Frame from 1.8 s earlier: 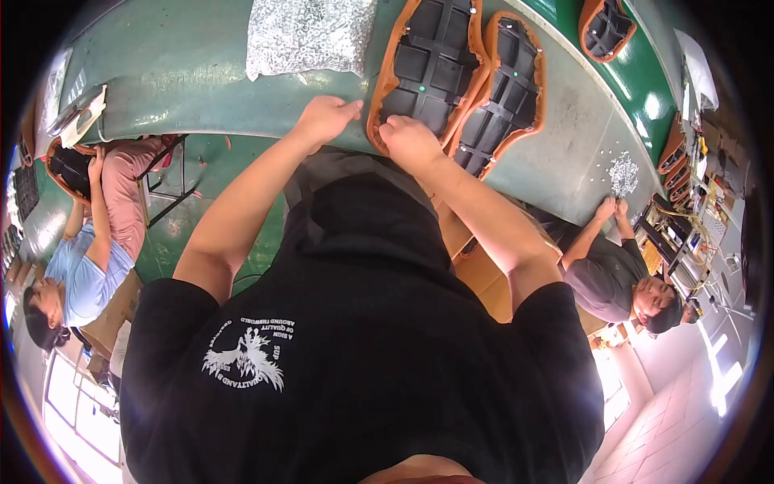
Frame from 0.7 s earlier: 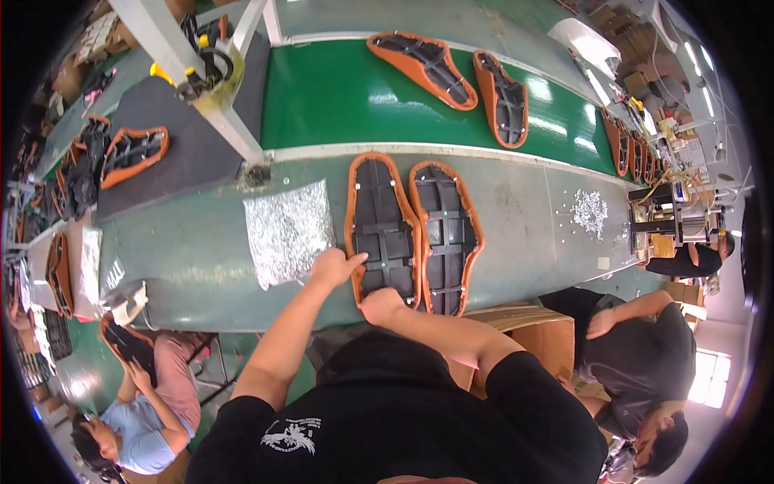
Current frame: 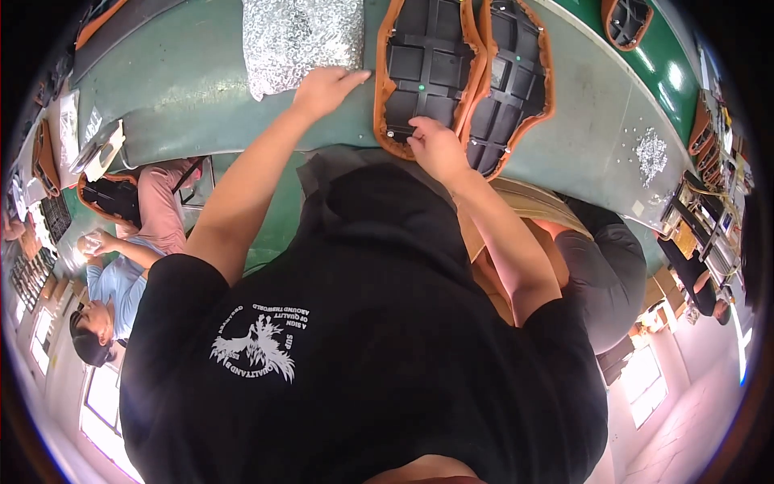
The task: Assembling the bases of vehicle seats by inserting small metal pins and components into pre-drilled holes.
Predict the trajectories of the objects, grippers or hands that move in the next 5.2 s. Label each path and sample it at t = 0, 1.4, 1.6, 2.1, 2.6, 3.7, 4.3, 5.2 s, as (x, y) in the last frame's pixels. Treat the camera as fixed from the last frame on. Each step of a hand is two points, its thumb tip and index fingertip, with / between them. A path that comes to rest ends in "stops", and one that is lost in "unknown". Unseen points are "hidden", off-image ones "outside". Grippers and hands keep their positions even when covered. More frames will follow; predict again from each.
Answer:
orange-trimmed seat with black base: (428, 67) (420, 60) (400, 23) outside outside outside outside hidden
orange-trimmed seat with black base: (513, 82) (513, 82) (513, 82) (513, 82) (513, 82) (501, 81) (488, 78) (497, 70)
orange-trimmed seat with black base: outside outside outside outside outside (403, 68) (407, 67) (404, 47)
handful of small metal fasteners: hidden hidden hidden hidden hidden (327, 126) (339, 82) (389, 90)
left hand: (366, 80)/(343, 92) (338, 130)/(326, 127) (331, 115)/(326, 120) (355, 85)/(352, 94) (382, 85)/(388, 91) (326, 107)/(336, 108) (337, 62)/(347, 57) (393, 69)/(407, 70)
right hand: (412, 140)/(411, 123) (419, 147)/(413, 158) (413, 104)/(406, 110) outside outside (538, 86)/(554, 79) (513, 88)/(543, 79) (409, 84)/(409, 80)

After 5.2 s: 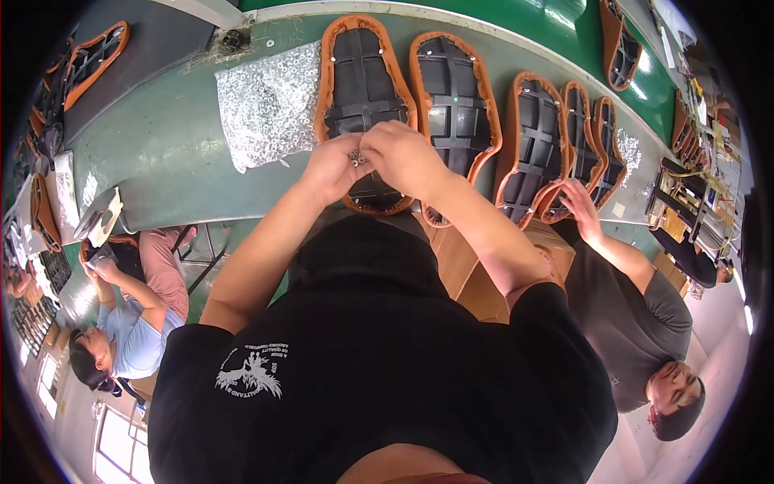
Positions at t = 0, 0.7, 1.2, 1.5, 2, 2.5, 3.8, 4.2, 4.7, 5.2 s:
handful of small metal fasteners: (356, 157) (346, 177) (364, 173) (364, 172) (373, 158) (387, 123) (377, 170) (377, 174) (398, 217) (392, 227)
left hand: (357, 136)/(370, 135) (353, 156)/(363, 158) (370, 157)/(380, 158) (375, 152)/(382, 155) (382, 141)/(391, 140) (393, 101)/(394, 113) (388, 154)/(396, 154) (390, 148)/(397, 160) (415, 203)/(421, 210) (411, 219)/(411, 221)
right hand: (370, 154)/(370, 150) (475, 57)/(478, 55) (476, 62)/(473, 58) (473, 60)/(473, 60) (484, 69)/(481, 63) (404, 110)/(402, 102) (430, 58)/(438, 59) (436, 94)/(431, 90) (459, 199)/(460, 192) (469, 193)/(466, 186)

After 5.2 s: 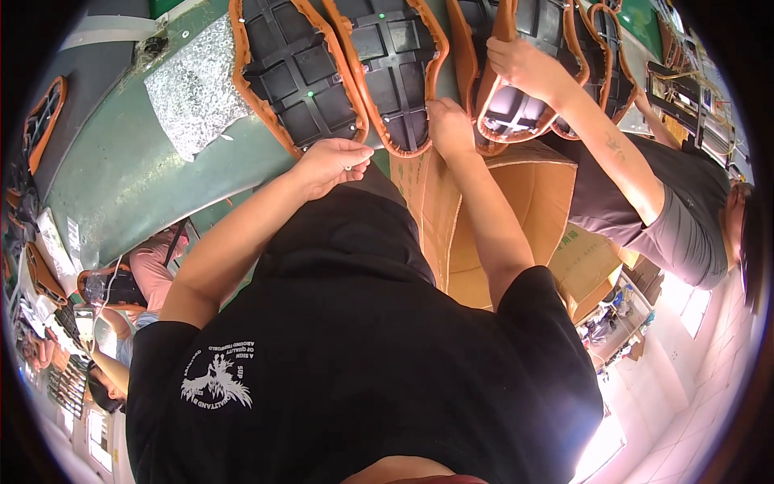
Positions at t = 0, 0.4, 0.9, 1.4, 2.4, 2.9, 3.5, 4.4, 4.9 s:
orange-trimmed seat with black base: (392, 54) (392, 54) (392, 54) (392, 54) (392, 54) (394, 51) outside outside hidden
orange-trimmed seat with black base: (526, 60) (526, 60) (526, 60) (526, 60) (526, 60) (526, 60) (526, 60) (519, 55) (411, 37)
left hand: (367, 152)/(369, 155) (361, 147)/(366, 152) (372, 139)/(374, 149) (385, 140)/(384, 154) (341, 148)/(344, 158) (335, 147)/(339, 155) (285, 133)/(292, 141) (284, 111)/(261, 136) (273, 117)/(250, 129)
right hand: (432, 113)/(427, 107) (433, 115)/(428, 109) (431, 115)/(437, 113) (384, 156)/(383, 145) (383, 123)/(391, 124) (405, 142)/(409, 137) (405, 32)/(402, 36) (549, 62)/(560, 52) (465, 38)/(467, 27)

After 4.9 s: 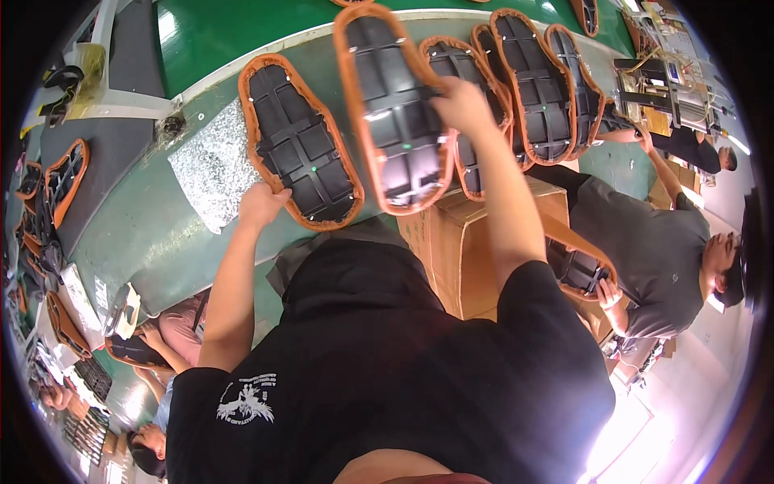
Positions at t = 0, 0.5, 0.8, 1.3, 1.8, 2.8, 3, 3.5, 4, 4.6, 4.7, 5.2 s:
orange-trimmed seat with black base: (394, 109) (370, 115) stops
orange-trimmed seat with black base: (466, 91) (465, 106) (432, 81) (420, 64) stops
handful of small metal fasteners: hidden hidden hidden hidden (286, 181) (292, 189) (292, 190) (284, 186) (280, 170) (290, 184) (292, 187) (300, 198)
left hand: (288, 193)/(270, 204) (290, 192)/(268, 207) (289, 192)/(267, 209) (284, 176)/(305, 175) (275, 164)/(287, 159) (289, 172)/(300, 168) (289, 172)/(300, 168) (279, 160)/(289, 168) (274, 152)/(284, 149) (296, 184)/(304, 175) stops
right hand: (439, 100)/(439, 88) (438, 113)/(447, 116) (413, 78)/(419, 83) (305, 203)/(298, 196) (293, 179)/(289, 174) (298, 75)/(291, 76) (295, 78)/(297, 76) (308, 80)/(310, 75) (284, 147)/(277, 145) (258, 95)/(250, 98) (263, 94)/(258, 97) (262, 97)/(262, 97)

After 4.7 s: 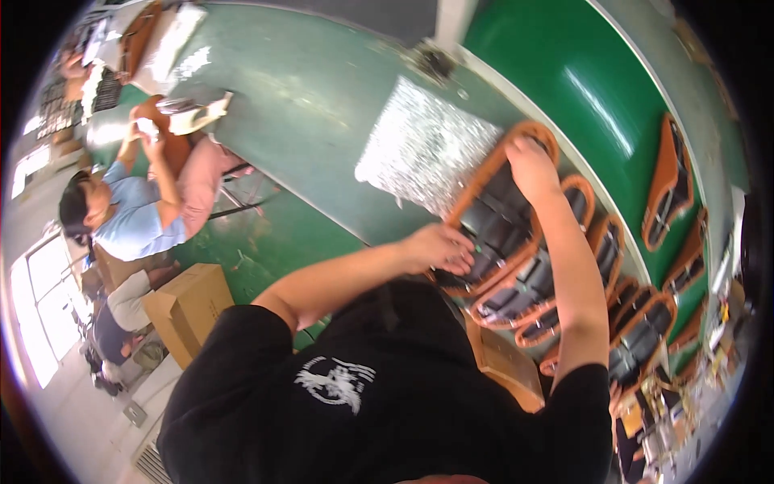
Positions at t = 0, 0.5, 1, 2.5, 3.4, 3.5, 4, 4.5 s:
handful of small metal fasteners: (455, 246) (447, 256) (445, 252) (426, 300) hidden hidden hidden hidden
left hand: (464, 250)/(469, 251) (462, 245)/(466, 252) (455, 240)/(461, 246) (438, 294)/(445, 293) (420, 280)/(424, 279) (419, 278)/(423, 278) (421, 278)/(419, 277) (417, 279)/(416, 278)
right hand: (516, 159)/(510, 152) (513, 159)/(511, 156) (516, 164)/(520, 163) (445, 313)/(446, 309) (467, 292)/(469, 289) stops

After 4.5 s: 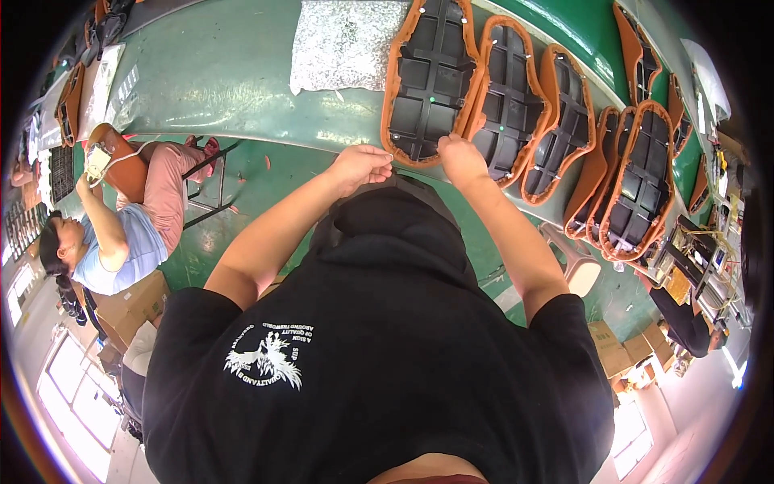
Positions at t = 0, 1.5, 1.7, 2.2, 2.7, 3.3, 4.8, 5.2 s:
orange-trimmed seat with black base: (432, 75) (432, 75) (432, 75) (432, 75) (432, 75) (432, 75) (434, 8) outside
left hand: (388, 156)/(387, 159) (389, 148)/(388, 150) (387, 148)/(385, 151) (386, 156)/(385, 159) (388, 160)/(389, 162) (371, 156)/(379, 158) (348, 53)/(352, 36) (357, 52)/(361, 28)
right hand: (446, 153)/(445, 151) (449, 153)/(449, 152) (450, 152)/(451, 151) (436, 150)/(450, 155) (419, 170)/(418, 156) (397, 145)/(397, 142) (439, 67)/(437, 72) outside

